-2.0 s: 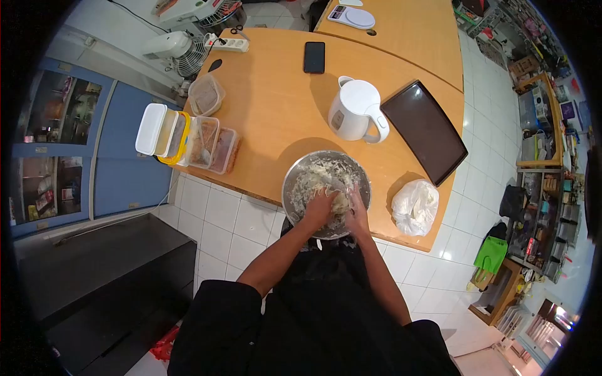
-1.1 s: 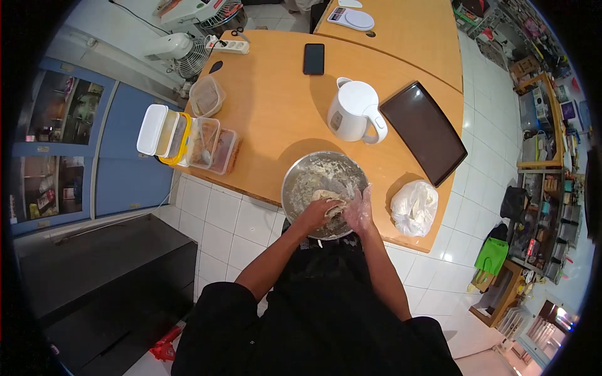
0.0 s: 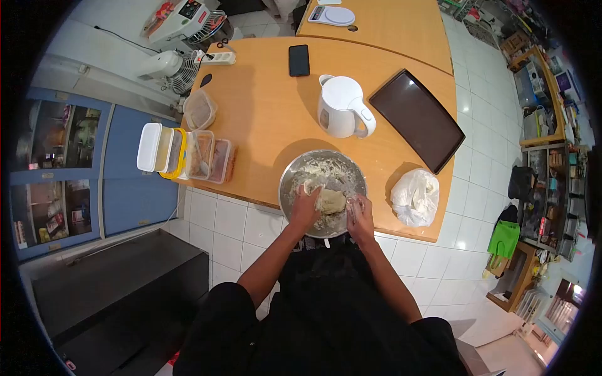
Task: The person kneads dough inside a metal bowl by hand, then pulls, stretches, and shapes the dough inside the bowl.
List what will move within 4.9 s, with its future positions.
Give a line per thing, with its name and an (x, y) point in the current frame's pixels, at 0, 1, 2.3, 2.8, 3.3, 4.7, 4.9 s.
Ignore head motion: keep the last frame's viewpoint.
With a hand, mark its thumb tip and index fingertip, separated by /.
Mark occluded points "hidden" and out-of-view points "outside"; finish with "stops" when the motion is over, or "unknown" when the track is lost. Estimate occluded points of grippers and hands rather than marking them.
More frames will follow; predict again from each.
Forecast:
lump of pale dough: (329, 201) (326, 189) (325, 207) (327, 194) (328, 200) (326, 198) (331, 200)
left hand: (318, 211)/(318, 187) (338, 196)/(330, 177) (337, 214)/(330, 198) (336, 181)/(331, 166) (331, 212)/(332, 188) (327, 206)/(326, 189) (331, 209)/(327, 192)
right hand: (350, 209)/(351, 199) (357, 208)/(368, 193) (360, 212)/(367, 196) (361, 207)/(369, 193) (358, 208)/(368, 191) (366, 207)/(375, 192) (365, 206)/(375, 192)

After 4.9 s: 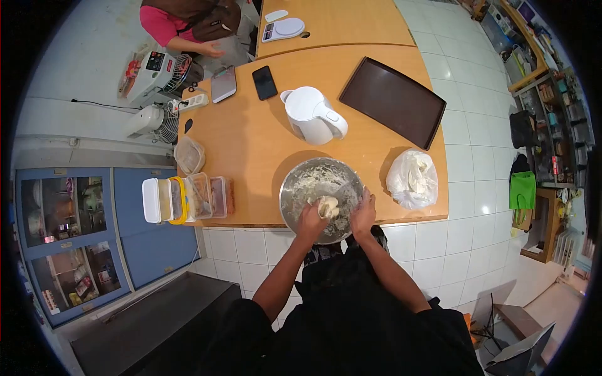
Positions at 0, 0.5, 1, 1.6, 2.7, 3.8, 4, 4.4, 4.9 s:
lump of pale dough: (326, 207) (328, 203) (323, 195) (326, 207) (324, 216) (322, 200) (321, 200) (318, 196) (320, 207)
left hand: (328, 216)/(321, 200) (337, 204)/(328, 196) (322, 183)/(312, 172) (329, 217)/(325, 198) (334, 223)/(321, 205) (331, 205)/(323, 193) (330, 193)/(323, 180) (326, 189)/(315, 172) (330, 218)/(320, 196)
right hand: (361, 204)/(366, 187) (357, 203)/(362, 186) (356, 204)/(362, 186) (355, 201)/(360, 185) (354, 200)/(359, 189) (351, 199)/(354, 189) stops

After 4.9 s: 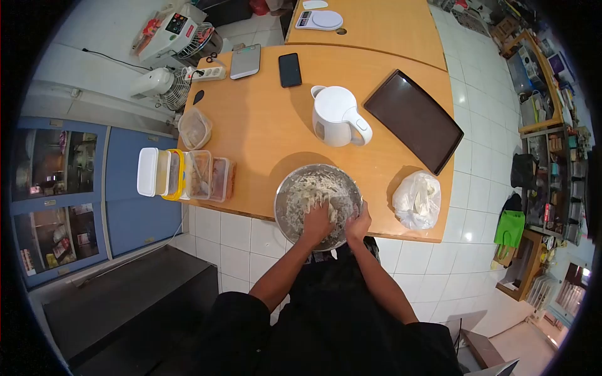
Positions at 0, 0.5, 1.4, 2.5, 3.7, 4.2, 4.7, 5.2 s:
lump of pale dough: (324, 211) (325, 226) (319, 220) (319, 193) (320, 221) (323, 224) (319, 211) (317, 204)
left hand: (332, 223)/(326, 199) (323, 233)/(323, 215) (322, 223)/(317, 205) (326, 186)/(318, 170) (320, 215)/(314, 201) (324, 232)/(327, 209) (320, 221)/(311, 196) (323, 207)/(312, 192)

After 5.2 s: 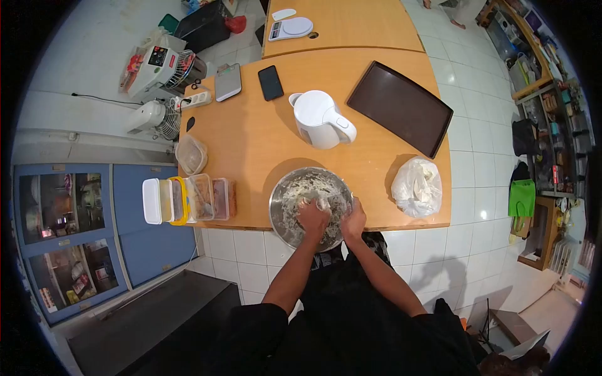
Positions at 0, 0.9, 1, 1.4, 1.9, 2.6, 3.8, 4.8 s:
lump of pale dough: (317, 208) (315, 202) (316, 202) (320, 218) (320, 217) (324, 230) (324, 224) (320, 214)
left hand: (324, 210)/(311, 197) (322, 200)/(309, 182) (325, 201)/(311, 182) (331, 236)/(322, 217) (324, 224)/(316, 204) (325, 240)/(325, 219) (333, 220)/(326, 208) (328, 226)/(324, 203)

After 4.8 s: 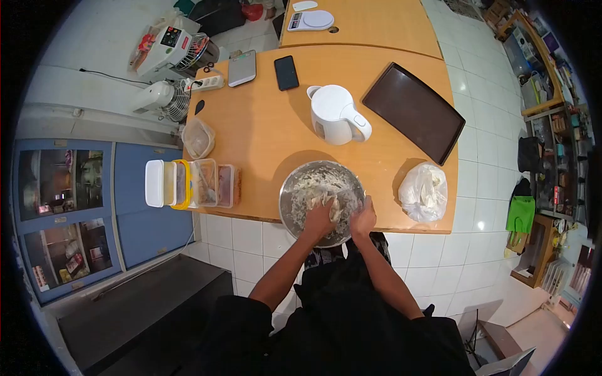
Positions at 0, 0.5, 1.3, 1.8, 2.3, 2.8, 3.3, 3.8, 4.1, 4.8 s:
left hand: (334, 223)/(331, 199) (329, 217)/(324, 208) (329, 187)/(318, 175) (334, 219)/(332, 197) (326, 228)/(315, 210) (322, 223)/(314, 213) (329, 222)/(332, 208) (326, 222)/(336, 201) (332, 210)/(328, 186) (331, 218)/(330, 200)

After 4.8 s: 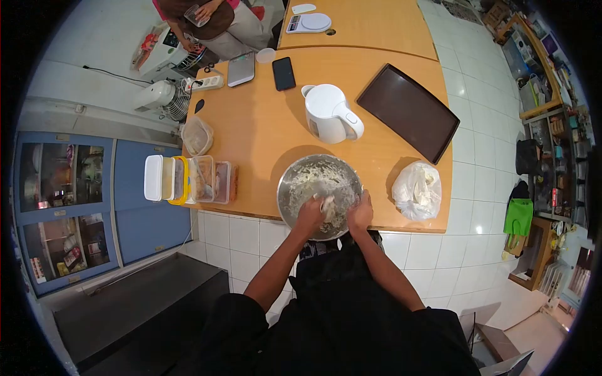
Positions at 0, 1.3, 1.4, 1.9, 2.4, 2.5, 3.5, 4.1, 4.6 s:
lump of pale dough: (325, 207) (329, 206) (328, 204) (324, 203) (327, 206) (327, 204) (325, 200) (323, 197) (320, 187)
left hand: (324, 214)/(323, 197) (334, 194)/(323, 181) (334, 191)/(324, 178) (320, 181)/(322, 168) (317, 211)/(321, 199) (317, 210)/(323, 198) (319, 201)/(324, 188) (311, 195)/(317, 180) (313, 213)/(326, 202)

